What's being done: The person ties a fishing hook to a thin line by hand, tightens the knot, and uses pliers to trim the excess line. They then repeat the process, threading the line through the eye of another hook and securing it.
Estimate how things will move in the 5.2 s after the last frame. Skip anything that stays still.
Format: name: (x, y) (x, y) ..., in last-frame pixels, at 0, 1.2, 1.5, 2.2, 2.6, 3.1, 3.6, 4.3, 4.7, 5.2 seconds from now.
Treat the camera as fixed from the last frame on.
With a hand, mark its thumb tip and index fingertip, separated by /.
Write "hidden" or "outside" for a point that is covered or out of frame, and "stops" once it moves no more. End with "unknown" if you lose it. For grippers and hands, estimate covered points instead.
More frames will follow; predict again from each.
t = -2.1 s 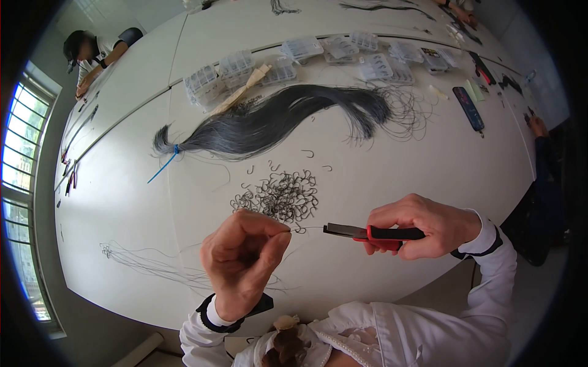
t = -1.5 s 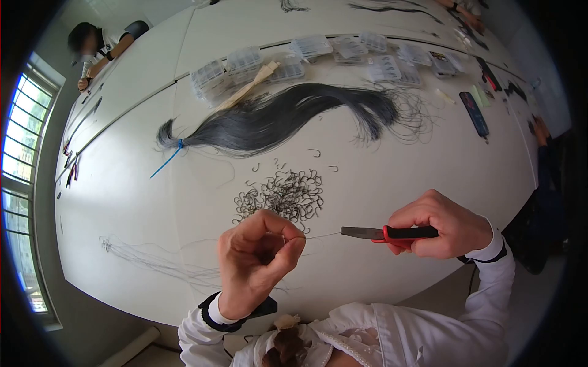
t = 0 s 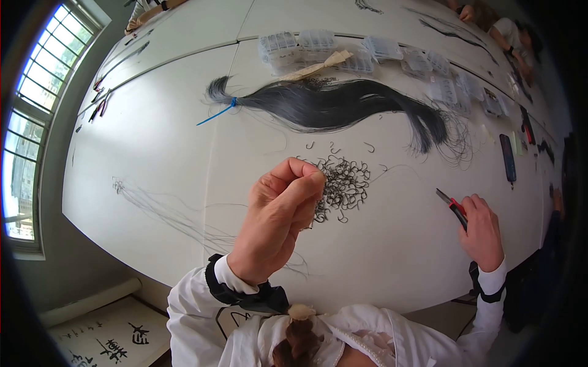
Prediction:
red and black pliers: (456, 207) (436, 210) (436, 210) (429, 214) (427, 216) (435, 229) (422, 221) (427, 222) (482, 194) (496, 194)
thin strand of fishing line: (386, 171) (400, 167) (402, 166) (411, 167) (412, 170) (408, 171) (408, 171) (404, 171) (408, 165) (398, 180)
left hand: (318, 174)/(318, 181) (352, 154)/(353, 159) (362, 160)/(359, 166) (368, 185)/(361, 191) (366, 203)/(357, 207) (369, 220)/(361, 221) (369, 224)/(360, 226) (372, 226)/(362, 229) (352, 212)/(344, 216) (360, 227)/(361, 222)
right hand: (466, 219)/(471, 212) (356, 207)/(345, 210) (356, 222)/(349, 223) (426, 220)/(426, 203) (433, 247)/(448, 204) (431, 258)/(431, 215) (424, 216)/(440, 188) (426, 214)/(443, 196) (477, 199)/(498, 178) (487, 207)/(508, 186)

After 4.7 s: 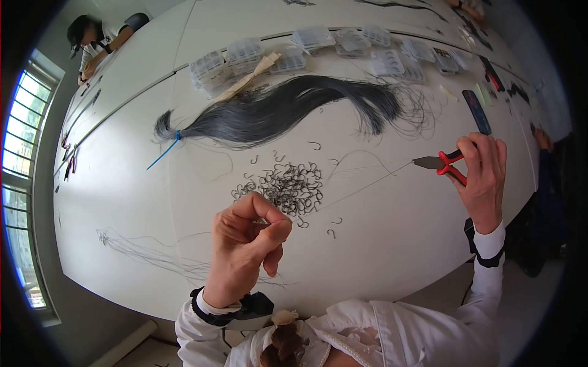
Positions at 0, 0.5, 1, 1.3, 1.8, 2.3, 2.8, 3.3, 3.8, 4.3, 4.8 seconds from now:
red and black pliers: (446, 164) (465, 158) (421, 179) (413, 177) stops
small metal fishing hook: (311, 233) (308, 233) (313, 243) (316, 245) (312, 242) (313, 235) (311, 232) stops
thin strand of fishing line: (345, 158) (331, 179) (329, 183) (330, 182) (325, 180) (323, 181) (320, 181) (319, 181) (317, 181) stops
left hand: (287, 224)/(279, 231) (300, 238)/(298, 233) (307, 248)/(301, 238) (306, 251)/(305, 241) (300, 248)/(297, 236) (305, 243)/(302, 232) (300, 240)/(299, 233) (306, 243)/(303, 240) (302, 240)/(303, 234) (299, 239)/(298, 235) (297, 241)/(297, 234)
right hand: (445, 168)/(460, 142) (460, 173)/(479, 145) (425, 204)/(437, 167) (421, 201)/(429, 162) (317, 248)/(313, 232) (319, 230)/(318, 227) (319, 232)/(316, 226) (324, 228)/(323, 226) (323, 228)/(321, 223) (322, 229)/(319, 224) (319, 230)/(319, 215)

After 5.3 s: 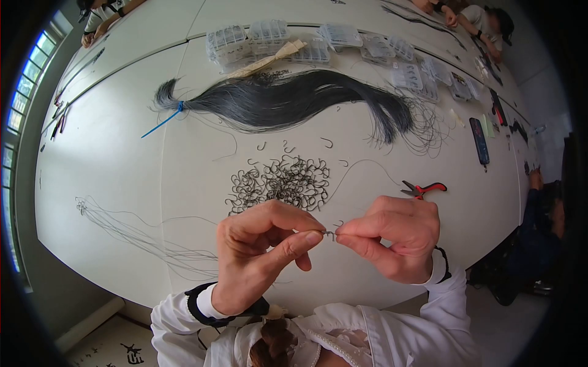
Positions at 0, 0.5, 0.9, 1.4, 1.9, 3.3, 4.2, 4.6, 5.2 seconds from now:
small metal fishing hook: (330, 233) (328, 235) (329, 234) (331, 238) (329, 232) (330, 240) (87, 217) hidden hidden
thin strand of fishing line: (342, 180) (342, 180) (341, 181) (342, 180) (342, 180) (345, 175) (175, 219) (181, 214) (181, 214)
left hand: (314, 238)/(314, 232) (313, 240)/(309, 240) (315, 243)/(308, 239) (322, 248)/(316, 245) (318, 239)/(311, 238) (319, 242)/(315, 240) (86, 220)/(88, 216) (83, 209)/(84, 205) (81, 201)/(81, 201)
right hand: (346, 236)/(344, 231) (348, 236)/(343, 232) (351, 244)/(342, 211) (339, 236)/(340, 230) (340, 233)/(340, 227) (337, 239)/(339, 234) (275, 290)/(274, 293) (283, 222)/(278, 219) (289, 116)/(289, 112)

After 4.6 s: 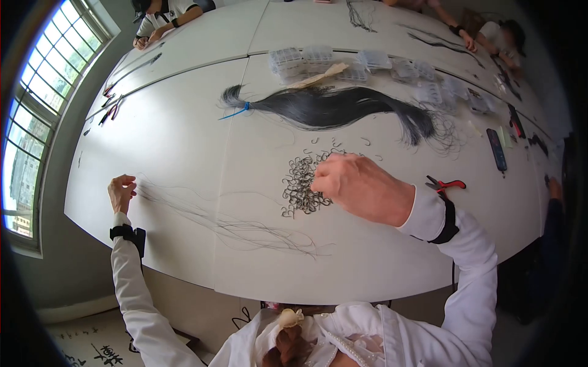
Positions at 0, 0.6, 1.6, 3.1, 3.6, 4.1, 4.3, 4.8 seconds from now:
thin strand of fishing line: hidden hidden (310, 88) (418, 211) (379, 212) (469, 203) (470, 202) hidden
left hand: (132, 183)/(134, 180) (132, 175)/(132, 175) (284, 101)/(283, 97) (364, 213)/(370, 207) (368, 216)/(376, 211) (366, 235)/(369, 229) (344, 312)/(352, 307) (294, 296)/(298, 290)
right hand: (332, 190)/(329, 188) (337, 119)/(337, 115) (336, 92)/(339, 91) (462, 209)/(458, 195) (373, 221)/(376, 209) (402, 182)/(400, 183) (404, 180)/(404, 183) (405, 181)/(405, 180)

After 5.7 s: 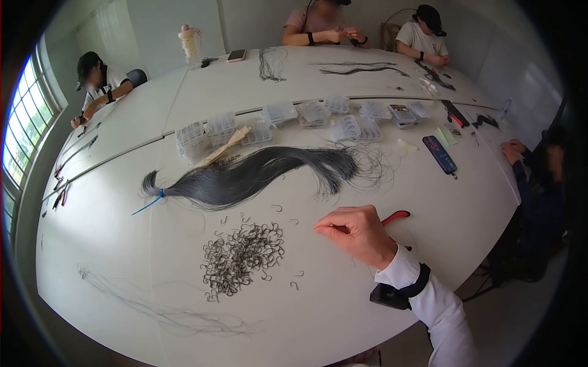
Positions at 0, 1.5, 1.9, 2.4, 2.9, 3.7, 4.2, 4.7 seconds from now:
thin strand of fishing line: hidden (386, 292) (403, 235) (412, 241) (364, 271) (344, 255) hidden hidden
small metal fishing hook: (294, 285) (294, 285) (294, 285) hidden hidden hidden (292, 209) (295, 218)
left hand: (270, 302)/(271, 297) (230, 362)/(229, 358) outside (298, 290)/(302, 283) (292, 287)/(289, 286) (285, 284)/(282, 283) (289, 215)/(280, 217) (284, 226)/(275, 222)
right hand: (322, 229)/(322, 227) (338, 261)/(335, 263) (310, 273)/(308, 272) (321, 251)/(322, 250) (313, 242)/(314, 242) (310, 233)/(308, 234) (314, 207)/(293, 215) (292, 240)/(292, 215)

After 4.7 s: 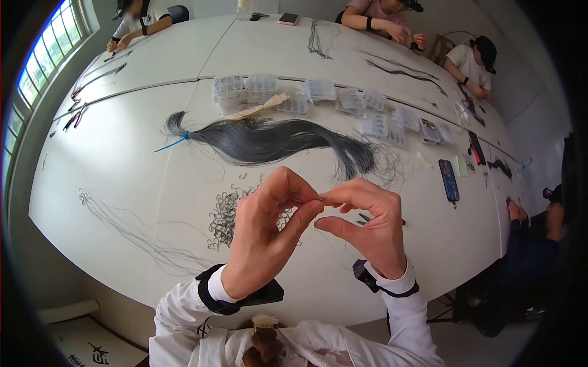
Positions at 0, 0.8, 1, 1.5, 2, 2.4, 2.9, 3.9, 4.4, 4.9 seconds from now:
thin strand of fishing line: hidden (344, 262) (332, 266) (332, 250) (337, 253) (335, 222) (338, 249) (336, 251) (337, 230) (329, 248)
small metal fishing hook: (322, 201) (334, 205) (333, 201) (331, 224) (334, 229) (334, 228) (333, 227) (336, 234) (338, 229) (327, 234)
left hand: (314, 206)/(308, 201) (338, 221)/(331, 209) (336, 230)/(332, 227) (328, 233)/(320, 224) (318, 235)/(320, 233) (317, 229)/(319, 227) (318, 232)/(319, 229) (317, 237)/(315, 236) (331, 235)/(328, 231) (315, 237)/(308, 233)
right hand: (316, 218)/(321, 198) (340, 205)/(347, 202) (343, 201)/(351, 198) (335, 221)/(343, 214) (336, 235)/(344, 221) (339, 230)/(347, 211) (339, 232)/(346, 220) (342, 240)/(345, 220) (347, 234)/(353, 226) (338, 237)/(341, 225)

